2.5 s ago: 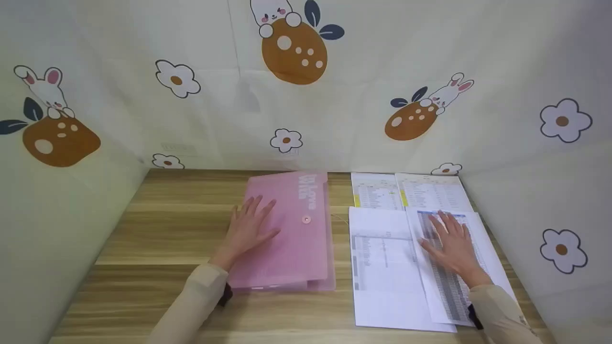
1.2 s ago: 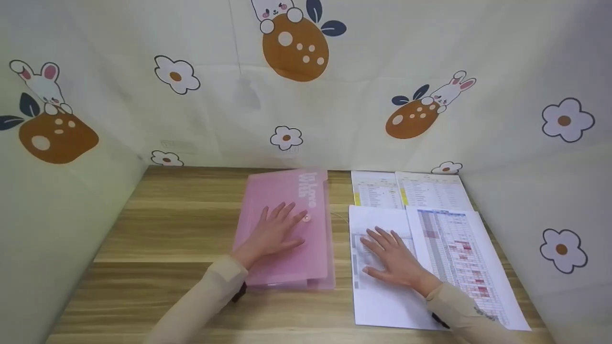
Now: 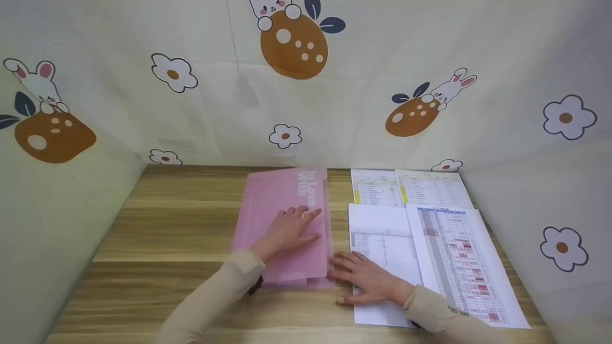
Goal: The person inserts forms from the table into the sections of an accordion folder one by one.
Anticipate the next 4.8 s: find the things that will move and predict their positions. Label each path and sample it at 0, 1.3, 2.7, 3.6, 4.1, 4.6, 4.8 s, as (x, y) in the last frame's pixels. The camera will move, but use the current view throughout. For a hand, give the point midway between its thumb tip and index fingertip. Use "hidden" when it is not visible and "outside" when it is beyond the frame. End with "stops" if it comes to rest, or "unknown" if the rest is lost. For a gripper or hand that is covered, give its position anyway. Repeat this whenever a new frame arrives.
left hand: (317, 224) (321, 221) (314, 210) (314, 198) (308, 190) stops

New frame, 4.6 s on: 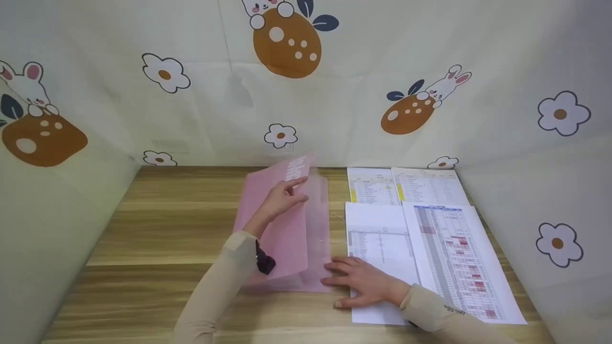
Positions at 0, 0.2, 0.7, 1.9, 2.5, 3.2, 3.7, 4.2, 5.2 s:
right hand: (326, 295) (326, 295) (338, 274) (407, 233) (440, 235) (464, 240) (474, 248) (477, 254) (491, 250)

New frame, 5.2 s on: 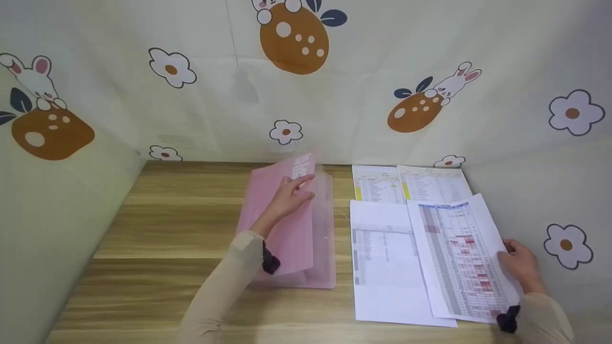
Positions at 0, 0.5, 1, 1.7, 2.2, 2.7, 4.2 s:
form with blue header and red cells: (463, 256) hidden hidden (430, 231) (411, 224) (391, 212) (368, 207)

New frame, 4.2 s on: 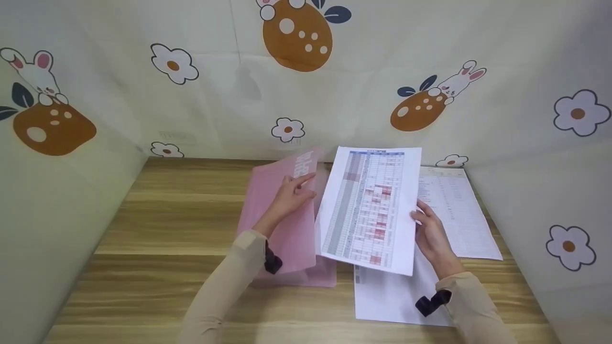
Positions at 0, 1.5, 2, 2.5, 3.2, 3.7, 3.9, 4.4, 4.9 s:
form with blue header and red cells: (370, 205) (326, 211) (323, 212) (323, 212) (313, 211) (304, 212) (298, 212) stops
right hand: (408, 208) (350, 209) (339, 209) (336, 227) (329, 227) (322, 227) (319, 228) (317, 231) (323, 227)

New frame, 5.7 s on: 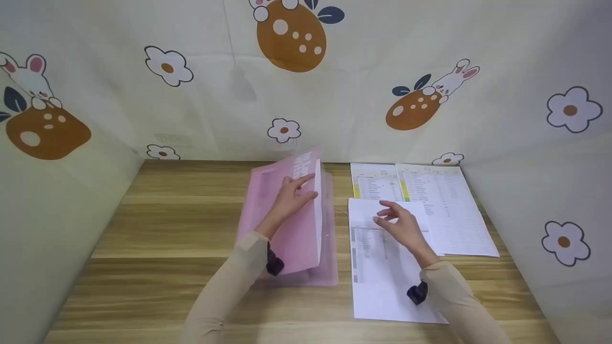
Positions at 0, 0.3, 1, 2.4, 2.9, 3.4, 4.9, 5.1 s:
white form with gray table: (395, 254) (395, 254) (395, 254) (394, 254) (394, 254) (389, 252) (407, 203) (405, 202)
right hand: (373, 213) (386, 215) (411, 227) (427, 240) (426, 243) (421, 239) (443, 213) (440, 214)

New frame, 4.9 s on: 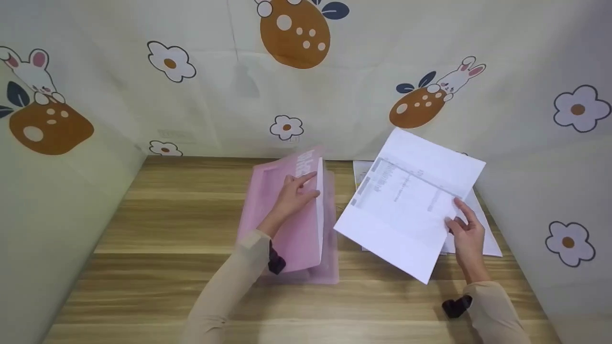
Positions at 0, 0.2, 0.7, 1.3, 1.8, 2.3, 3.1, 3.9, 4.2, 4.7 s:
white form with gray table: (410, 202) (407, 200) (401, 201) (389, 205) (377, 208) (366, 213) (345, 218) (332, 218) stops
right hand: (446, 212) (443, 213) (435, 214) (421, 216) (410, 218) (400, 220) (381, 215) (363, 206) (358, 204) (347, 205)

